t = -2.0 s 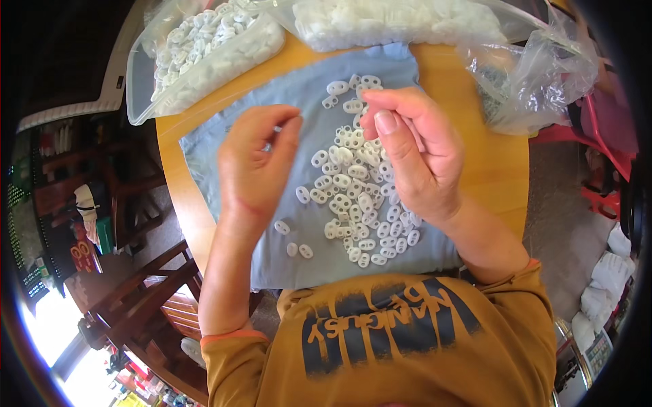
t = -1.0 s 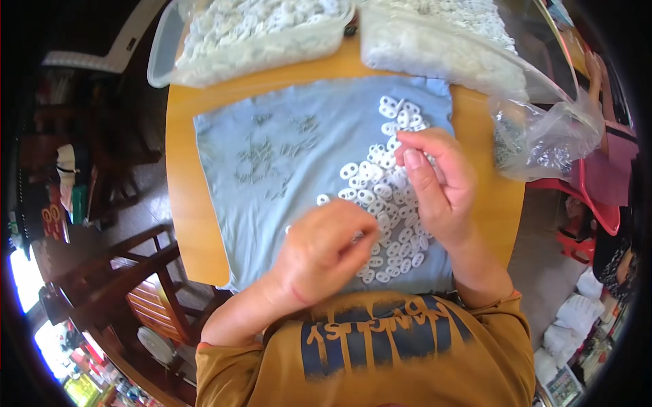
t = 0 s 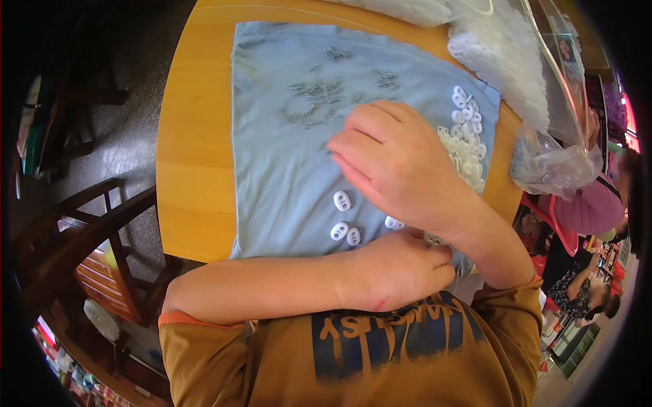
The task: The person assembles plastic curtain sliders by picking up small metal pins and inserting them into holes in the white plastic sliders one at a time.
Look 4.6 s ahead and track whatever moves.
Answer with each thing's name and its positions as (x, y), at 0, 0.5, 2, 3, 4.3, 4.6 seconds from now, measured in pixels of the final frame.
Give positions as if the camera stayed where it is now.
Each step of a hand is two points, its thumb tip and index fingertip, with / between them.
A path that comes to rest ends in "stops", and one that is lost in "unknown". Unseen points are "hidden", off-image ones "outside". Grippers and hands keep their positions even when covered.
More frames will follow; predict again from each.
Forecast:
white plastic slider insert: hidden hidden hidden (469, 200) (447, 197) hidden
small metal spring pin: hidden hidden hidden (479, 208) (461, 206) (459, 205)
left hand: (428, 282)/(433, 272) (423, 280)/(430, 270) (422, 270)/(435, 261) (463, 209)/(467, 186) (441, 203)/(446, 181) unknown
right hand: (351, 158)/(348, 149) (348, 151)/(348, 144) (345, 136)/(352, 133) (481, 214)/(491, 203) (460, 209)/(477, 205) (458, 207)/(475, 203)

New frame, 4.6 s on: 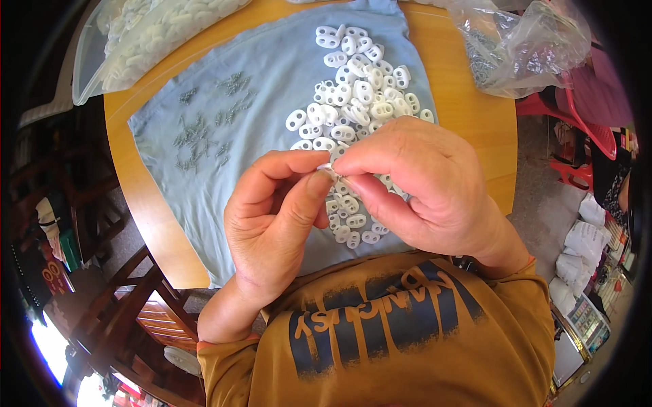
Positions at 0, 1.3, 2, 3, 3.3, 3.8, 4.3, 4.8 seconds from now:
white plastic slider insert: hidden (326, 180) (324, 182) (324, 188) (303, 178) (268, 162) (218, 70) (250, 109)
small metal spring pin: (336, 176) hidden (329, 189) hidden hidden (282, 161) (231, 60) (264, 106)
right hand: (354, 173)/(347, 167) (354, 187)/(342, 183) (353, 188)/(336, 184) (342, 195)/(334, 189) (345, 189)/(337, 185) (337, 154)/(326, 131) (322, 131)/(309, 120) (332, 76)/(305, 73)

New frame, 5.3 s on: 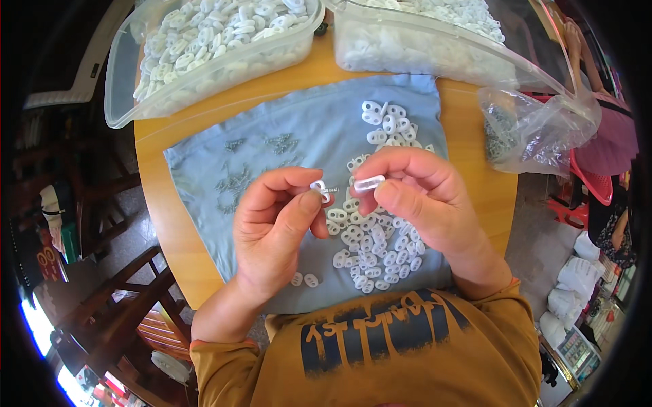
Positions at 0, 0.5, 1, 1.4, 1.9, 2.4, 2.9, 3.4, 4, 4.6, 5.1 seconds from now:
white plastic slider insert: (320, 190) (334, 199) (334, 198) (341, 197) (343, 199) (350, 205) (356, 221) (357, 222) (363, 228) (365, 231) (366, 234)
small metal spring pin: (332, 190) (347, 200) (346, 198) hidden hidden hidden hidden hidden hidden hidden hidden
white oval two-hole slider shell: (369, 183) (363, 190) (362, 193) (356, 194) (356, 198) (357, 198) (359, 208) (360, 213) (366, 218) (366, 221) (366, 224)
left hand: (309, 198)/(313, 171) (325, 206)/(325, 179) (327, 204)/(329, 181) (329, 204)/(333, 185) (337, 217)/(337, 185) (341, 219)/(344, 171) (340, 235)/(345, 182) (343, 237)/(348, 193) (348, 240)/(349, 201) (348, 236)/(348, 211) (343, 244)/(351, 209)
right hand: (385, 191)/(360, 166) (378, 197)/(350, 171) (368, 201)/(353, 172) (364, 200)/(350, 176) (366, 208)/(361, 185) (360, 211)/(352, 184) (357, 233)/(350, 192) (359, 233)/(350, 195) (371, 238)/(355, 206) (365, 233)/(357, 213) (359, 245)/(364, 214)

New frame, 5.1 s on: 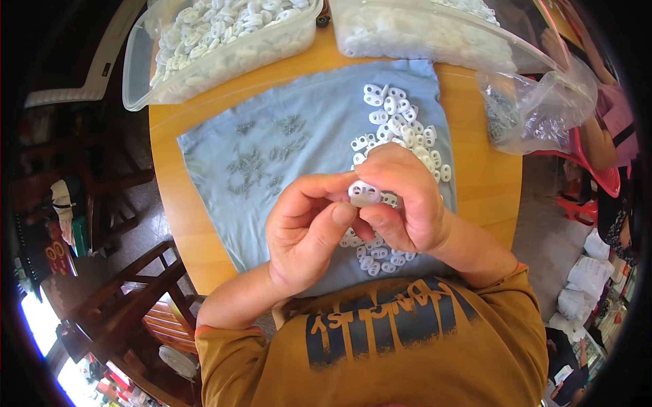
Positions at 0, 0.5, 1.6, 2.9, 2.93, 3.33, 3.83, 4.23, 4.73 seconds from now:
white plastic slider insert: (364, 199) (137, 28) hidden hidden hidden hidden hidden hidden hidden
white oval two-hole slider shell: (364, 190) (139, 21) hidden hidden hidden hidden hidden hidden hidden
left hand: (342, 212)/(349, 176) (142, 31)/(134, 13) (368, 211)/(389, 186) (386, 258)/(406, 239) (386, 257)/(406, 239) (387, 254)/(405, 236) (388, 253)/(407, 234) (385, 251)/(404, 230) (330, 180)/(338, 150)
right hand: (357, 212)/(359, 176) (399, 155)/(397, 117) (389, 136)/(378, 119) (326, 160)/(322, 153) (325, 160)/(321, 153) (306, 148)/(305, 141) (300, 141)/(305, 137) (295, 144)/(301, 138) (367, 174)/(370, 156)

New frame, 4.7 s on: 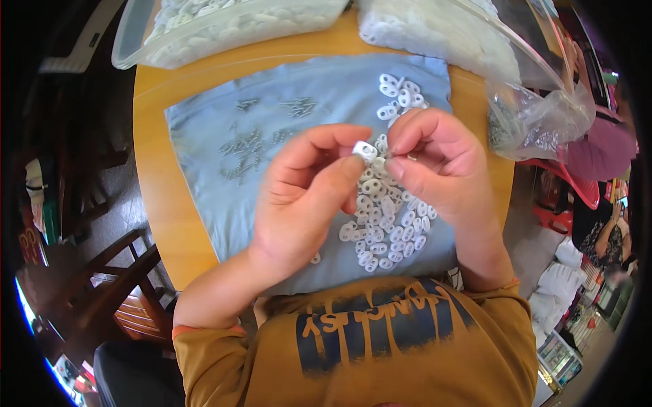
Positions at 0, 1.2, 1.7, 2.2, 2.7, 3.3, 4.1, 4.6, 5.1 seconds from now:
white plastic slider insert: (365, 153) (363, 160) (370, 164) (370, 162) (371, 160) (372, 157) (360, 137) (352, 123) (318, 98)
small metal spring pin: hidden (376, 165) (378, 166) (380, 166) (380, 163) (380, 159) (372, 136) (367, 121) (332, 92)
left hand: (356, 164)/(364, 133) (357, 170)/(362, 143) (354, 171)/(364, 149) (361, 171)/(368, 150) (361, 168)/(370, 150) (362, 161)/(368, 144) (364, 178)/(372, 150) (351, 135)/(355, 108) (320, 105)/(320, 86)
right hand: (392, 162)/(399, 143) (385, 165)/(393, 155) (389, 165)/(396, 155) (392, 167)/(398, 149) (389, 167)/(397, 152) (390, 162)/(400, 148) (390, 166)/(400, 156) (392, 162)/(395, 131) (328, 262)/(321, 255)

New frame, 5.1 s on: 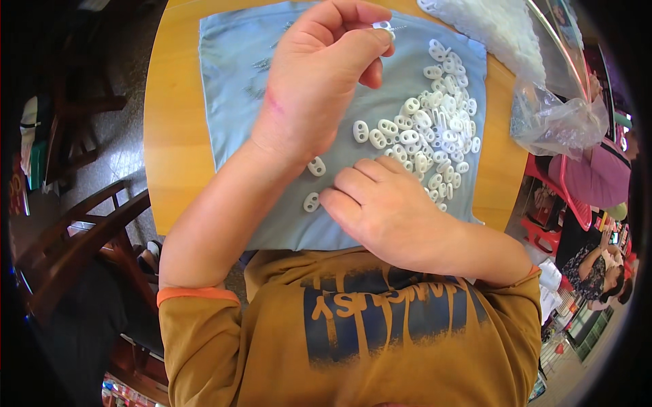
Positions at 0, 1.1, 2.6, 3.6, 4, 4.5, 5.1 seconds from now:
white plastic slider insert: (383, 30) (412, 92) (423, 101) (428, 104) (435, 98) (438, 99) (442, 101)
small metal spring pin: (399, 27) (427, 92) hidden hidden hidden hidden hidden
white oval two-hole slider shell: hidden (463, 80) (443, 90) (448, 91) (438, 90) (438, 89) (443, 91)
left hand: (386, 35)/(386, 21) (407, 110)/(413, 70) (422, 120)/(421, 69) (422, 120)/(427, 59) (428, 113)/(430, 58) (429, 115)/(428, 63) (426, 115)/(432, 64)
right hand: (348, 214)/(342, 204) (486, 84)/(472, 73) (454, 103)/(467, 93) (455, 106)/(470, 85) (445, 122)/(454, 77) (457, 119)/(452, 78) (467, 107)/(460, 78)

